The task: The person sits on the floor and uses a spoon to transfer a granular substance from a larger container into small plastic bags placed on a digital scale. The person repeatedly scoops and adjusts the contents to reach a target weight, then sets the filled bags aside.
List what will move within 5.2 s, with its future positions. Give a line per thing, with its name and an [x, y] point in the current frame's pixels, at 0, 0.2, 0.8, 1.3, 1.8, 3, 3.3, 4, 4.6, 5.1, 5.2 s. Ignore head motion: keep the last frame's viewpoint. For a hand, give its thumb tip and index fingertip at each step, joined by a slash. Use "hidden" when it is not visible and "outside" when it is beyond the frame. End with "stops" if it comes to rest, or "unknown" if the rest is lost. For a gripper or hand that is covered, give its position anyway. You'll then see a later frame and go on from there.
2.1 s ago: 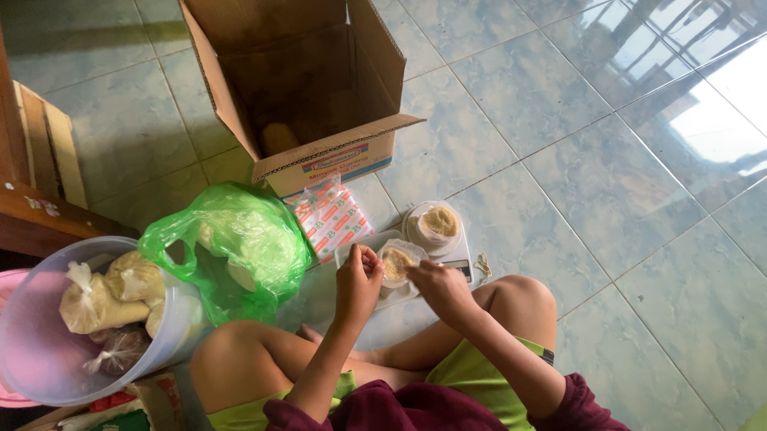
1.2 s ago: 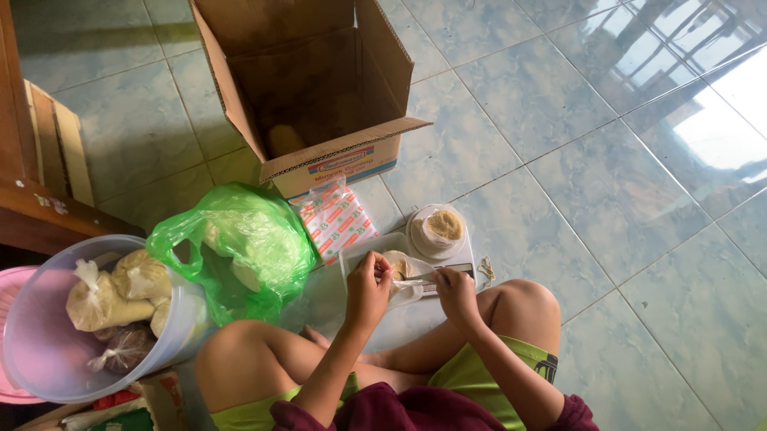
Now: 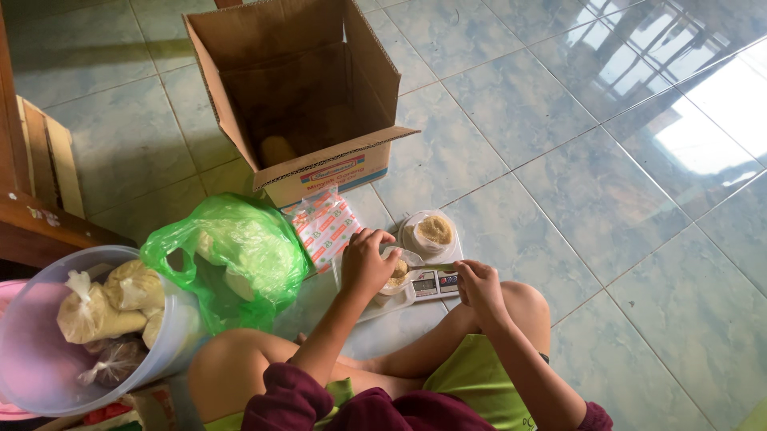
metal spoon: [434, 267] [431, 265] [443, 243] [471, 226] [471, 210] [464, 260] [464, 241] [466, 234] [476, 239] [475, 233] [470, 230]
left hand: [397, 250]/[389, 243] [392, 242]/[384, 241] [369, 236]/[374, 241] [382, 223]/[378, 228] [415, 226]/[413, 217] [415, 221]/[415, 218] [418, 214]/[415, 210] [415, 221]/[410, 215] [425, 224]/[409, 204] [429, 217]/[418, 207] [424, 205]/[423, 204]
right hand: [458, 263]/[450, 266] [462, 261]/[453, 264] [480, 239]/[469, 245] [495, 223]/[489, 224] [486, 209]/[485, 210] [457, 218]/[457, 222] [454, 227]/[458, 230] [459, 220]/[463, 223] [450, 227]/[464, 213] [445, 219]/[455, 210] [448, 215]/[453, 214]

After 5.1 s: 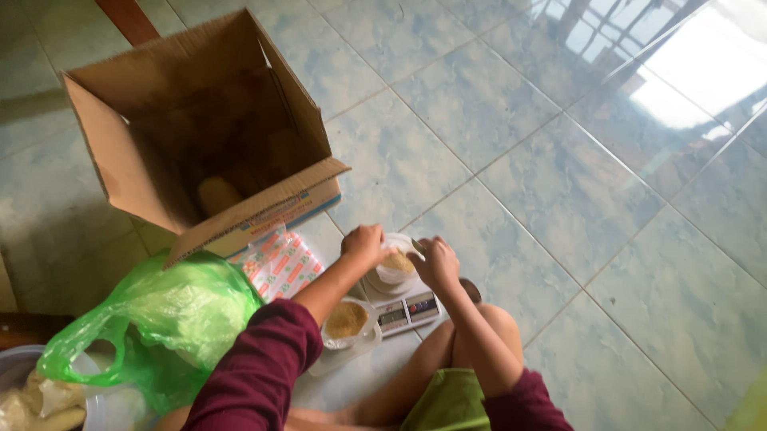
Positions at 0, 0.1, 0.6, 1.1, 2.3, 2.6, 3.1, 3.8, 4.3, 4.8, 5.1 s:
metal spoon: [443, 266] [438, 263] [443, 267] [454, 253] [351, 348] [365, 336] [377, 336] [389, 319] stops
small clear plastic bag of tan granules: [395, 262] [394, 260] [396, 257] [399, 262] [387, 276] stops
left hand: [392, 252]/[379, 242] [385, 241]/[384, 240] [381, 249]/[377, 236] [384, 249]/[361, 235] [325, 336]/[319, 329] [319, 349]/[324, 335] [329, 352]/[336, 322] [323, 353]/[331, 321] [326, 352]/[330, 320] [322, 349]/[329, 318] [328, 352]/[329, 319]
right hand: [409, 254]/[419, 242] [411, 249]/[418, 247] [420, 257]/[423, 238] [436, 236]/[445, 233] [359, 354]/[355, 346] [372, 340]/[372, 334] [385, 338]/[385, 334] [424, 311]/[416, 318] stops

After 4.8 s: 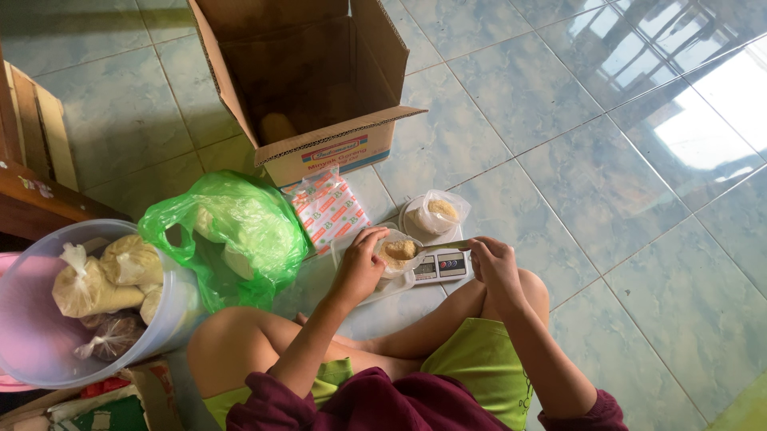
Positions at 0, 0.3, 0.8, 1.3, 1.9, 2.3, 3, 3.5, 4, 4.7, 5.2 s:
metal spoon: [436, 247] [439, 246] [435, 246] [450, 230] [477, 201] [471, 207] [408, 260] [416, 251] [429, 243] [434, 242] [440, 233]
right hand: [473, 242]/[463, 246] [474, 241]/[465, 246] [472, 240]/[462, 245] [494, 228]/[482, 233] [507, 197]/[502, 197] [484, 210]/[483, 212] [419, 266]/[416, 263] [434, 245]/[428, 248] [463, 237]/[452, 243] [471, 235]/[462, 243] [482, 227]/[471, 233]

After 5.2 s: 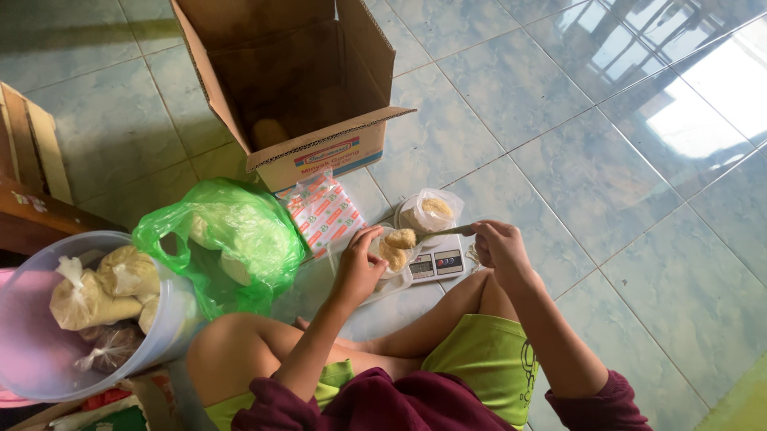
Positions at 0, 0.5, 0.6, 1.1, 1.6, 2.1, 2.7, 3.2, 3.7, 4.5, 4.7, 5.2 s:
metal spoon: [437, 233] [468, 202] [472, 198] [461, 200] [414, 250] [409, 263] [423, 256] [429, 248] [430, 247] [429, 244] [430, 244] [443, 233]
right hand: [478, 226]/[468, 232] [510, 199]/[499, 204] [513, 196]/[501, 201] [468, 205]/[468, 204] [428, 263]/[420, 254] [423, 261]/[423, 264] [444, 250]/[436, 256] [463, 243]/[452, 249] [466, 243]/[455, 248] [463, 239]/[453, 245] [466, 238]/[455, 245] [484, 229]/[472, 234]

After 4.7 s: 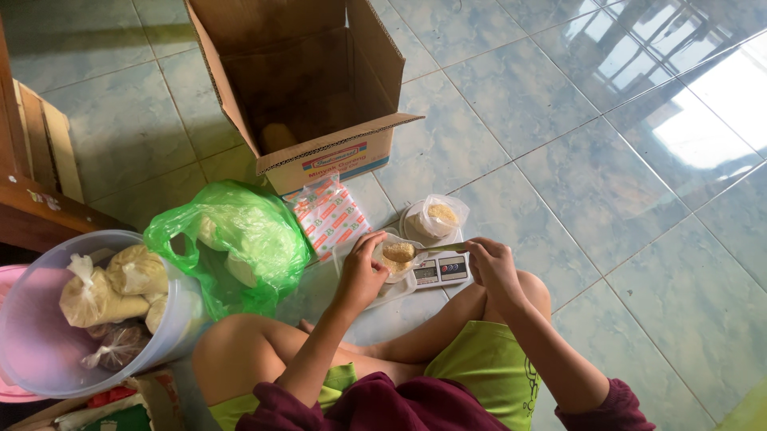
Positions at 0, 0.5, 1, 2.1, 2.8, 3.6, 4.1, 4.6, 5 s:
metal spoon: [434, 249] [447, 239] [479, 209] [467, 210] [450, 239] [411, 256] [417, 261] [429, 254] [433, 251]
left hand: [387, 268]/[386, 234] [388, 270]/[386, 235] [387, 268]/[388, 235] [383, 268]/[382, 234] [387, 259]/[388, 237] [386, 263]/[391, 235] [396, 257]/[402, 232] [387, 261]/[395, 236] [386, 261]/[393, 236]
right hand: [471, 244]/[460, 250] [488, 235]/[477, 240] [515, 210]/[505, 214] [471, 210]/[473, 214] [484, 242]/[480, 239] [420, 262]/[415, 255] [434, 257]/[430, 258] [459, 248]/[449, 254] [464, 245]/[456, 253]

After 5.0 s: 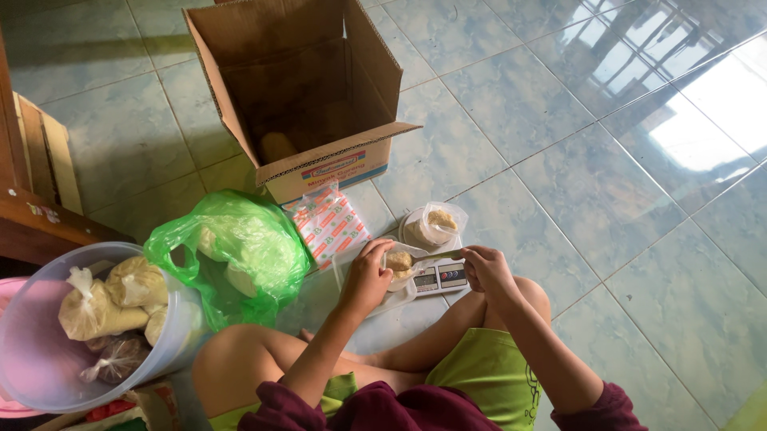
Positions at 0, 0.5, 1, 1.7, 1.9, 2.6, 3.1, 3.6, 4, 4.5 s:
metal spoon: [433, 257] [432, 256] [434, 253] [447, 245] [459, 231] [465, 212] [449, 245] [409, 267] [414, 272] [424, 264]
right hand: [465, 251]/[456, 259] [462, 249]/[454, 255] [467, 245]/[457, 252] [488, 237]/[477, 243] [502, 224]/[491, 231] [470, 215]/[472, 217] [475, 253]/[471, 248] [423, 280]/[421, 276] [430, 269]/[428, 271] [448, 256]/[439, 261]

